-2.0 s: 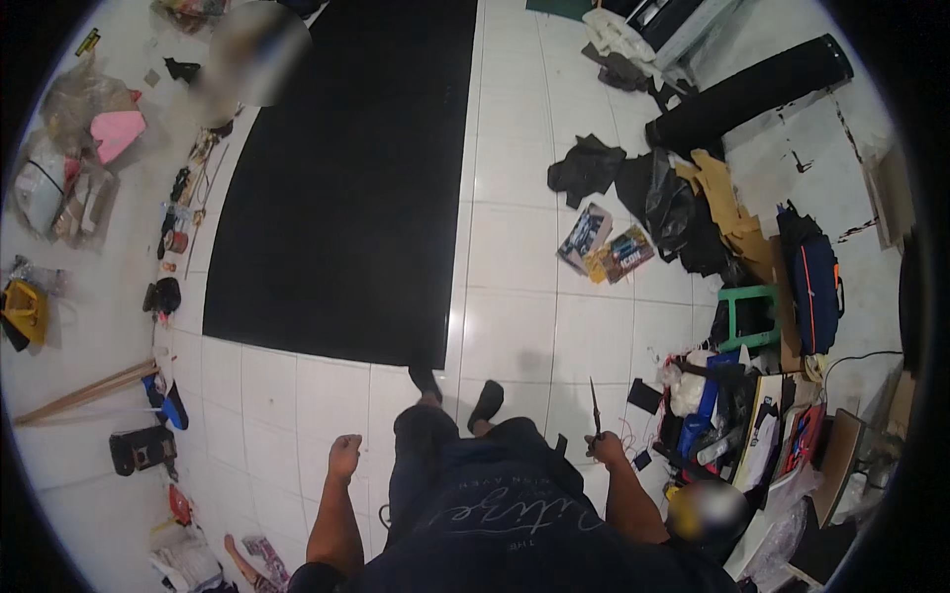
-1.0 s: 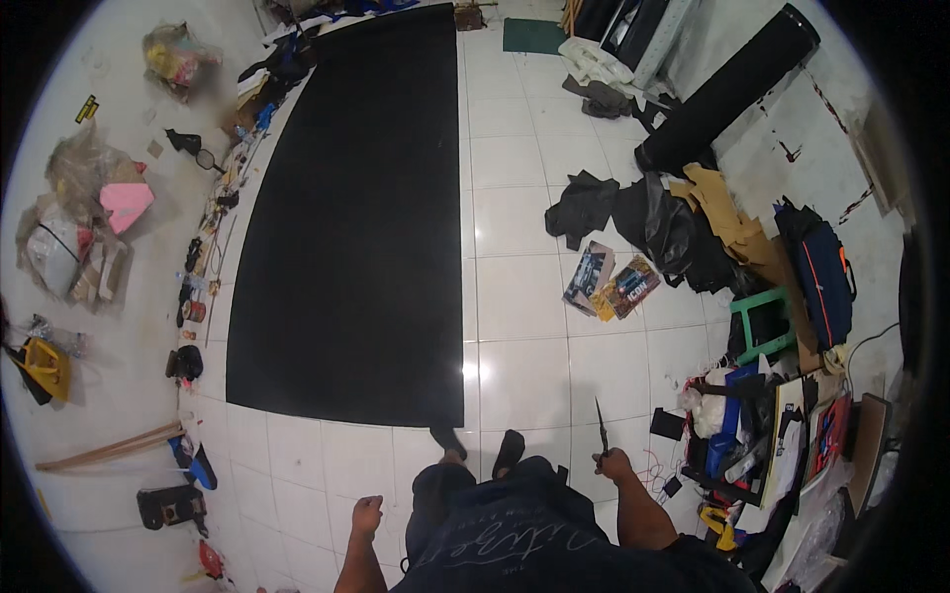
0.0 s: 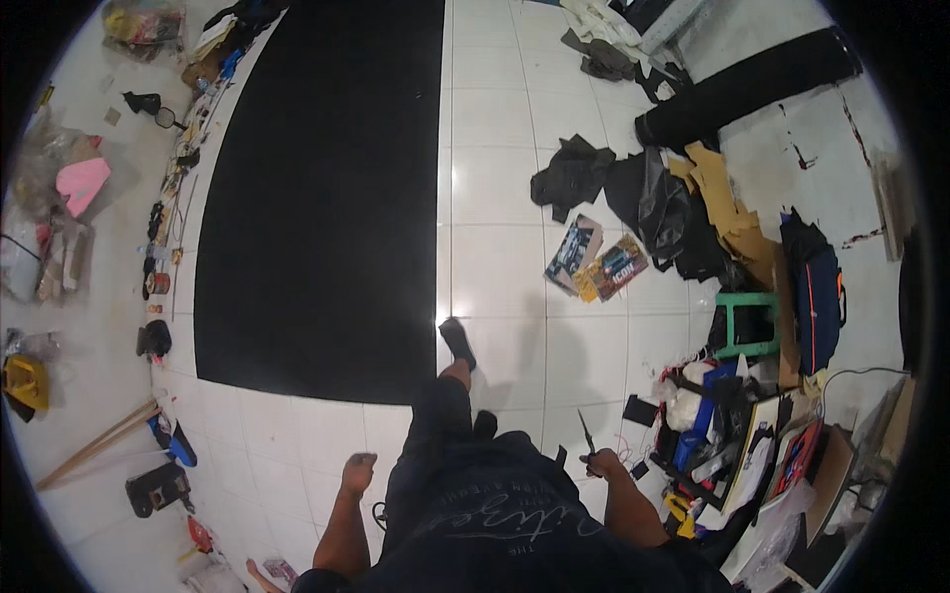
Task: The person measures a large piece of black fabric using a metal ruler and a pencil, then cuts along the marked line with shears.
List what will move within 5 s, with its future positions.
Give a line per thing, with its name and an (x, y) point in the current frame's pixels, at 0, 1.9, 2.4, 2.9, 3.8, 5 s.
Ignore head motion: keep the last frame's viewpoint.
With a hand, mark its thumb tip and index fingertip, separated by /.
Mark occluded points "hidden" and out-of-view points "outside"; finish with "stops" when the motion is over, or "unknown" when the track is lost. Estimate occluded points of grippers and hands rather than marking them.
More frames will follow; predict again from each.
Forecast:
large black-handled shears: (589, 443) hidden outside outside outside outside
large black fabric with rolled end: (330, 200) (330, 200) (330, 200) (330, 200) (330, 200) outside
left hand: (369, 456)/(369, 457) outside outside outside outside (425, 3)/(412, 8)
right hand: (577, 456)/(587, 469) (563, 23)/(572, 30) outside outside outside outside

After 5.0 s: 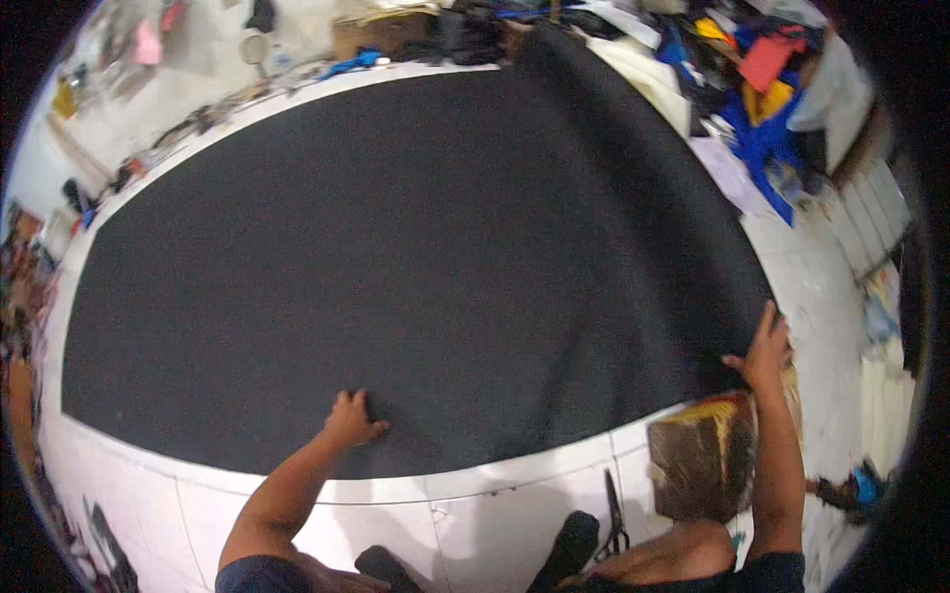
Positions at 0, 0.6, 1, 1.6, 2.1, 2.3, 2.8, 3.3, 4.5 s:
large black fabric with rolled end: (401, 267) (378, 259) (400, 259) (391, 258) (390, 259) (393, 254) (382, 258) (375, 263) (330, 334)
left hand: (382, 426)/(359, 391) (388, 428)/(364, 391) (385, 429)/(360, 391) (411, 425)/(387, 387) (422, 422)/(399, 384) (430, 420)/(407, 381) (448, 420)/(427, 379) (458, 419)/(439, 379) (311, 406)/(299, 389)
right hand: (738, 357)/(773, 299) (760, 333)/(780, 299) (739, 335)/(780, 300) (767, 317)/(764, 307) (743, 326)/(778, 301) (742, 330)/(780, 300) (754, 317)/(765, 302) (762, 312)/(764, 311) (674, 300)/(684, 250)

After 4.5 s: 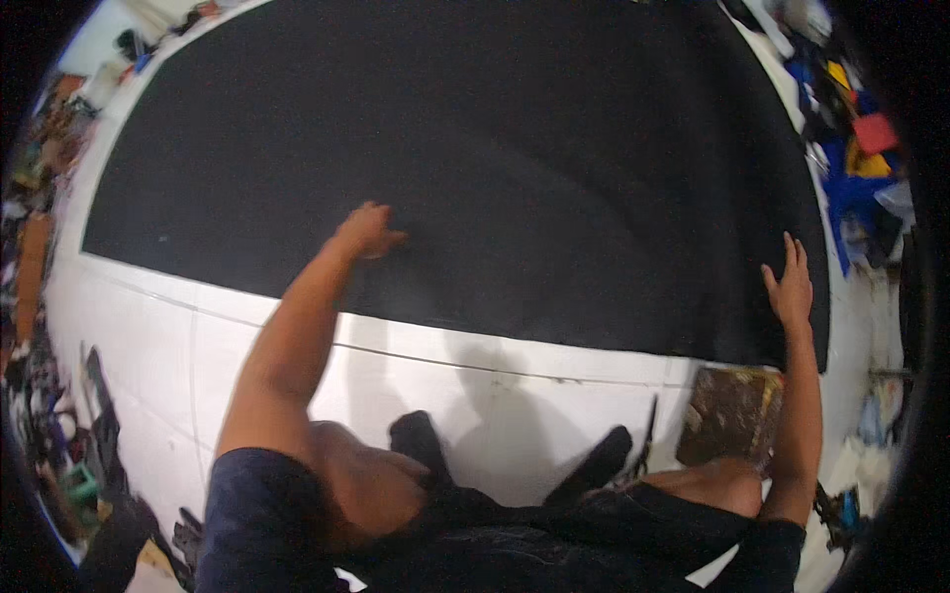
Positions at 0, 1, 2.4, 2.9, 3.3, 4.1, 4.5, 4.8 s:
large black fabric with rolled end: (445, 170) (409, 163) (372, 145) (378, 156) stops
left hand: (402, 237)/(391, 217) (290, 232)/(275, 222) (372, 416)/(333, 403) (372, 421)/(333, 408) (372, 419)/(333, 405) outside outside (96, 543)/(112, 549)
right hand: (772, 278)/(795, 243) (620, 325)/(621, 295) (554, 310)/(549, 268) (551, 317)/(548, 279) (552, 316)/(549, 275) (724, 497)/(720, 468) (667, 380)/(676, 382) (486, 432)/(522, 400)

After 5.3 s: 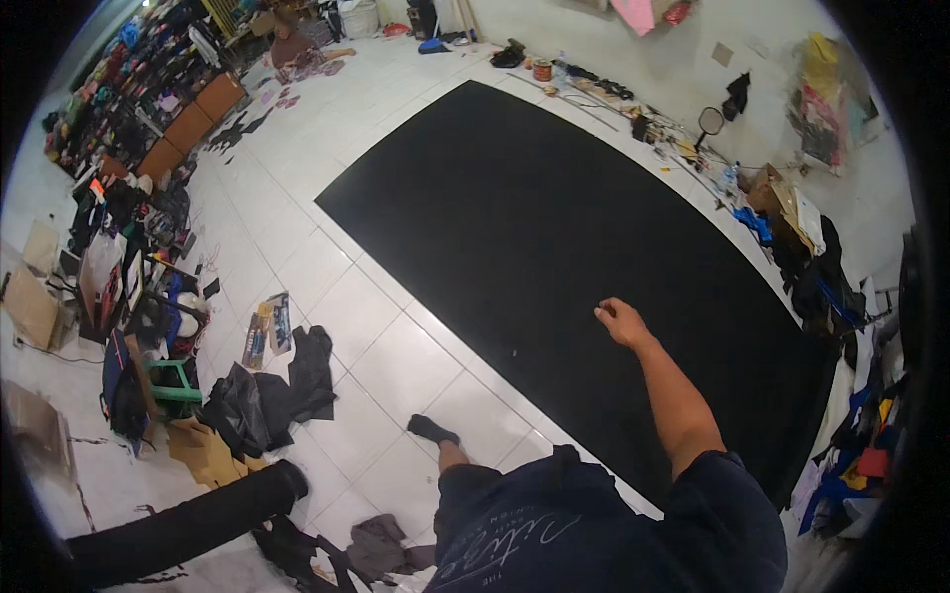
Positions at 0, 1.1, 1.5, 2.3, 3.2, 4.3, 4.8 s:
left hand: (425, 564)/(429, 568) (228, 299)/(230, 307) (203, 198)/(207, 203) (202, 212)/(204, 218) (216, 200)/(217, 206) (313, 224)/(321, 226) (433, 226)/(439, 226)
right hand: (598, 315)/(604, 310) (348, 236)/(358, 246) (284, 275)/(289, 286) (265, 244)/(270, 256) (267, 251)/(271, 264) (288, 367)/(290, 376) (313, 392)/(312, 393)

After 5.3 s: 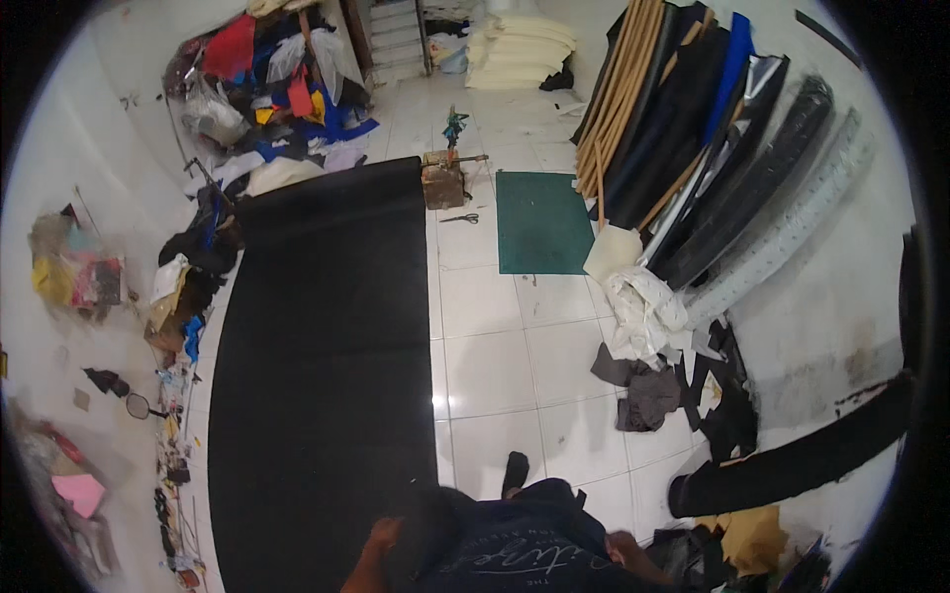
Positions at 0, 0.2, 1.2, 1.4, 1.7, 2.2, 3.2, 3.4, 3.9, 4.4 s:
large black-handled shears: (462, 218) (462, 218) (462, 218) (462, 218) (462, 218) (462, 218) (462, 218) (462, 216) (462, 221) (451, 267)
large black fabric with rolled end: (327, 371) (327, 371) (327, 371) (327, 371) (327, 371) (327, 371) (327, 371) (327, 371) (327, 371) (378, 286)
left hand: (403, 518)/(402, 518) (423, 496)/(421, 495) (423, 281)/(421, 292) (468, 258)/(463, 265) (462, 230)/(463, 241) (435, 286)/(429, 294) (421, 301)/(416, 303) (420, 312)/(415, 314) (429, 283)/(421, 284) (428, 281)/(426, 280)
right hand: (605, 533)/(608, 535) (611, 444)/(615, 446) (468, 218)/(470, 220) (474, 199)/(476, 201) (477, 201)/(478, 206) (472, 247)/(465, 254) (454, 211)/(452, 210) (474, 220)/(469, 214) (476, 227)/(474, 224) (458, 259)/(465, 260)

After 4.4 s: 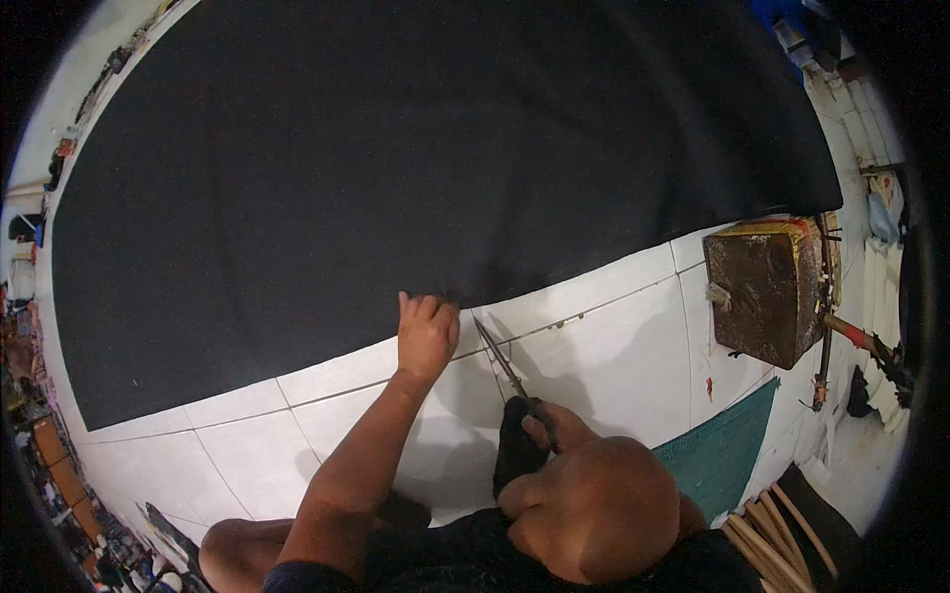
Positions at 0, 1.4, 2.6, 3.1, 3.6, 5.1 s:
large black-handled shears: (512, 377) (486, 354) (459, 284) (449, 259) (455, 252) (405, 128)
large black fabric with rolled end: (393, 163) (392, 140) (388, 120) (371, 96) (377, 113) (369, 106)
left hand: (454, 317)/(455, 307) (460, 316)/(460, 310) (458, 343)/(457, 313) (460, 355)/(456, 318) (483, 356)/(469, 309) (489, 363)/(479, 315)
right hand: (525, 418)/(529, 426) (479, 386)/(494, 393) (452, 319)/(470, 340) (442, 289)/(461, 316) (454, 276)/(467, 308) (397, 151)/(417, 178)

